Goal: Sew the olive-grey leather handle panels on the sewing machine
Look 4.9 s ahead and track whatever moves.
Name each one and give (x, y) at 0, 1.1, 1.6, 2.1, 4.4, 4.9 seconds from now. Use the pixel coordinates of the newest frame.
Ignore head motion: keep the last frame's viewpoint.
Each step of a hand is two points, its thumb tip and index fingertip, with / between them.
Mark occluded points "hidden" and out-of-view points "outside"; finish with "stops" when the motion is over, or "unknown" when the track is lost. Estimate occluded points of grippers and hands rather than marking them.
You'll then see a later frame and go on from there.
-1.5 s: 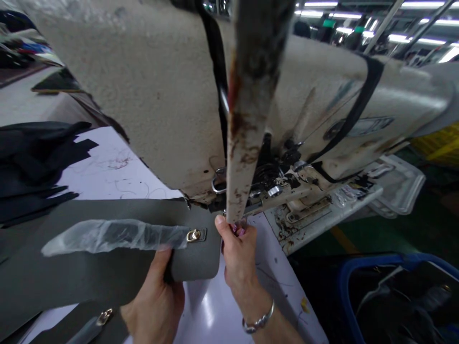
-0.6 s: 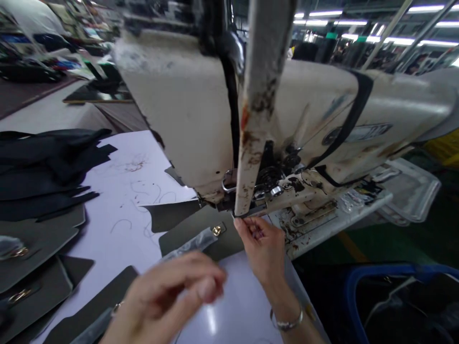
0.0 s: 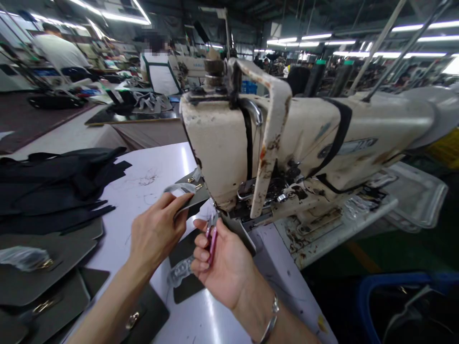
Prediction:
pink thread snips: (212, 239) (204, 243) (256, 237) (261, 233) (270, 235) (272, 248)
olive leather panel with wrapped handle: (185, 194) (157, 158) (187, 159) (187, 159) hidden hidden
left hand: (188, 208)/(190, 198) (182, 171)/(184, 160) (263, 284)/(263, 299) (236, 265)/(241, 274) (241, 256)/(242, 266) unknown
right hand: (217, 221)/(199, 223) (212, 223)/(193, 232) (245, 234)/(244, 241) (247, 232)/(255, 249) (250, 235)/(253, 252) (252, 255)/(247, 269)

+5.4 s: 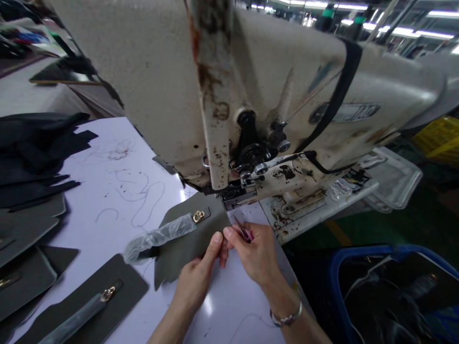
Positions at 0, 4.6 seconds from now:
pink thread snips: (243, 230) (233, 214)
olive leather panel with wrapped handle: (188, 239) (184, 260)
right hand: (226, 229)/(228, 254) (211, 206)/(212, 222)

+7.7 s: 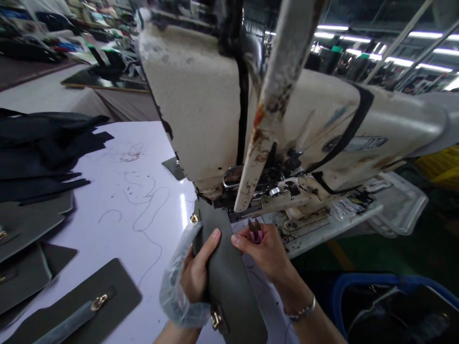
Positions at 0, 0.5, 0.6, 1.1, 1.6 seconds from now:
pink thread snips: (255, 231) (252, 223) (251, 222) (248, 222) (246, 221)
olive leather panel with wrapped handle: (226, 277) (227, 264) (227, 257) (221, 249) (215, 243)
left hand: (217, 229)/(215, 228) (215, 214)/(210, 211) (213, 209)/(209, 206) (220, 209)/(215, 202) (219, 206)/(217, 211)
right hand: (233, 238)/(235, 245) (229, 222)/(232, 229) (229, 218)/(232, 227) (230, 212)/(233, 224) (229, 211)/(232, 226)

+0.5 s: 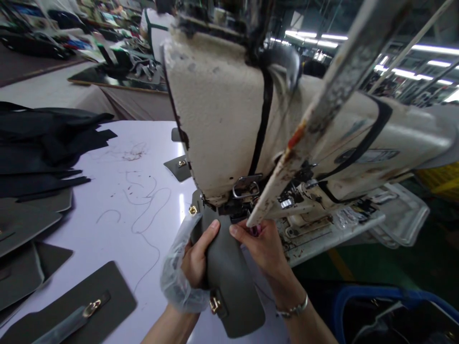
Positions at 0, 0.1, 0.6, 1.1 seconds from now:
olive leather panel with wrapped handle: (228, 272) (228, 265) (222, 256) (217, 250)
left hand: (217, 219)/(212, 216) (216, 214)/(211, 210) (223, 214)/(217, 206) (223, 212)/(220, 216)
right hand: (231, 228)/(235, 236) (231, 224)/(234, 233) (233, 218)/(235, 230) (232, 217)/(234, 232)

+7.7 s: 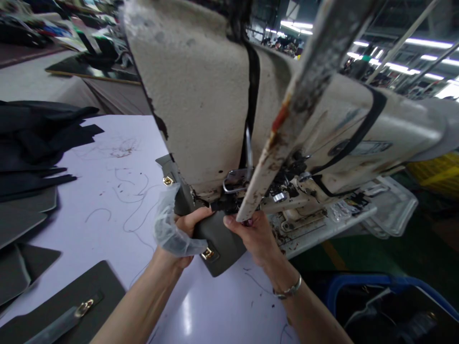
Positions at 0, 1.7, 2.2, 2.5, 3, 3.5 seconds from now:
pink thread snips: (248, 222) (231, 238) (228, 232) (226, 228) (234, 236) (239, 225)
olive leather panel with wrapped handle: (203, 222) (190, 205) (179, 193) (172, 186) (154, 236) (157, 257)
right hand: (226, 221)/(234, 233) (215, 223)/(221, 249) unknown

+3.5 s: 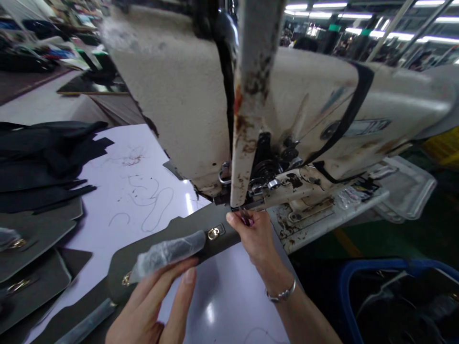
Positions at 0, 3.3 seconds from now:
pink thread snips: (245, 218) (236, 223)
olive leather panel with wrapped handle: (172, 250) (194, 271)
right hand: (229, 215)/(231, 230) (222, 209)/(216, 223)

